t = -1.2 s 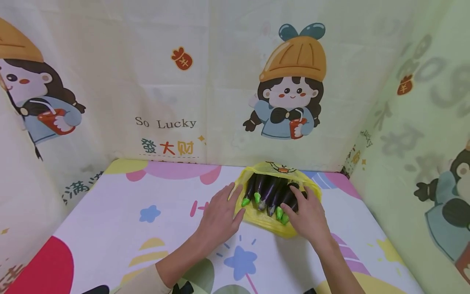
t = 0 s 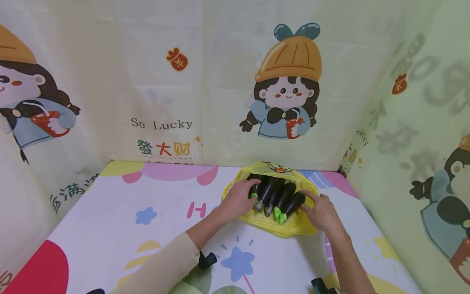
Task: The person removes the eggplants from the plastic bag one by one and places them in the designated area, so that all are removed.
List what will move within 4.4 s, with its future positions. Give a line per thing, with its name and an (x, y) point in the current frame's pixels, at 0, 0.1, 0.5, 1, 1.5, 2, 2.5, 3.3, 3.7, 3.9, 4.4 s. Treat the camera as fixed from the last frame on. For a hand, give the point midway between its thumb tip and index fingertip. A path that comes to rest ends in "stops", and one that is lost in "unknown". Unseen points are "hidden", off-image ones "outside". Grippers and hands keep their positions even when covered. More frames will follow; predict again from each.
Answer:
dark eggplant with green stem: (258, 185) (258, 185) (259, 184) (259, 183) (259, 182) (260, 182) (259, 181) (255, 185) (253, 189) (252, 192) (247, 199)
left hand: (259, 190) (259, 190) (262, 186) (262, 183) (264, 183) (261, 182) (261, 183) (255, 187) (254, 192) (255, 195) (252, 201)

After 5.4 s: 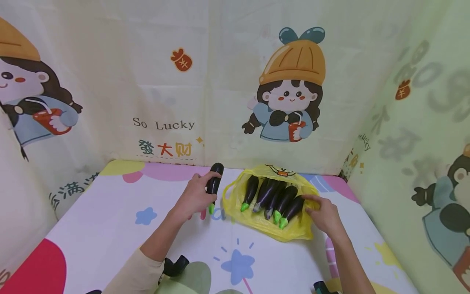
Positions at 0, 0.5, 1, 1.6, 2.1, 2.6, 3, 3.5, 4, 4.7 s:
dark eggplant with green stem: (214, 185) (212, 190) (211, 193) (212, 194) (214, 194) (215, 196) (209, 195) (207, 195) (208, 195) (209, 191)
left hand: (217, 187) (214, 190) (214, 193) (216, 195) (216, 194) (219, 196) (213, 195) (213, 196) (210, 191) (230, 194)

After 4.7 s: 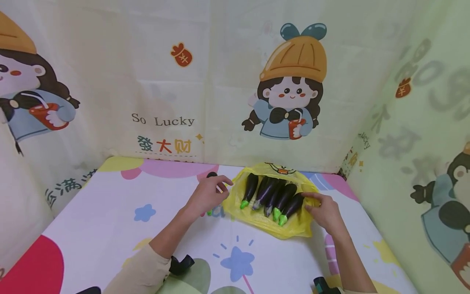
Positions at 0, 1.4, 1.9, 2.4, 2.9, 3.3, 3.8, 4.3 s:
purple eggplant with gray stem: (262, 192) (264, 191) (266, 190) (265, 191) (265, 194) (263, 197) (258, 209) (247, 218)
left hand: (230, 191) (268, 192) (272, 193) (272, 192) (268, 194) (270, 196) (267, 208) (255, 216)
right hand: (306, 204) (313, 199) (315, 201) (314, 201) stops

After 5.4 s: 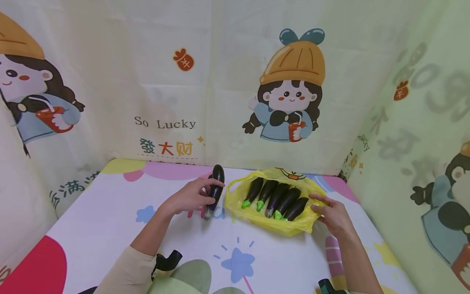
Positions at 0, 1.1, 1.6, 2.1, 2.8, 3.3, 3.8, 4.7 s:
purple eggplant with gray stem: (215, 189) (197, 192) stops
left hand: (218, 196) (196, 190) (194, 190) (195, 190) (193, 184) (196, 180) (222, 185) (261, 194)

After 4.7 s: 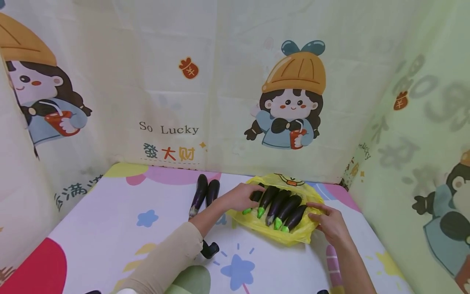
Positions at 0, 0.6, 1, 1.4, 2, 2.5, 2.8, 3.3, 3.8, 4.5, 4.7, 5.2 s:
dark eggplant with green stem: (256, 197) (256, 195) (257, 194) (258, 195) (258, 196) (258, 197) (258, 198) (255, 203) (251, 212) (232, 208) (227, 206) (215, 199)
left hand: (262, 199) (261, 197) (259, 195) (260, 195) (261, 196) (263, 197) (263, 198) (262, 203) (259, 213) (240, 208) (233, 206) (221, 199)

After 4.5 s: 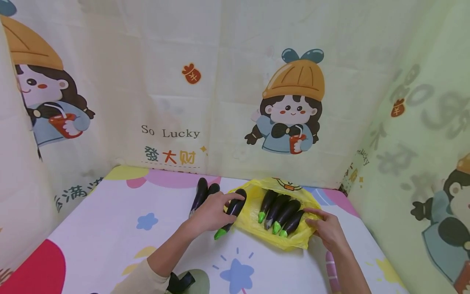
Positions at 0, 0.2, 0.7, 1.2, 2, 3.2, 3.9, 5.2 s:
dark eggplant with green stem: (232, 212) (227, 209) (215, 202) (202, 197) (189, 194) (189, 197) stops
left hand: (239, 211) (233, 209) (221, 202) (206, 194) (192, 191) stops

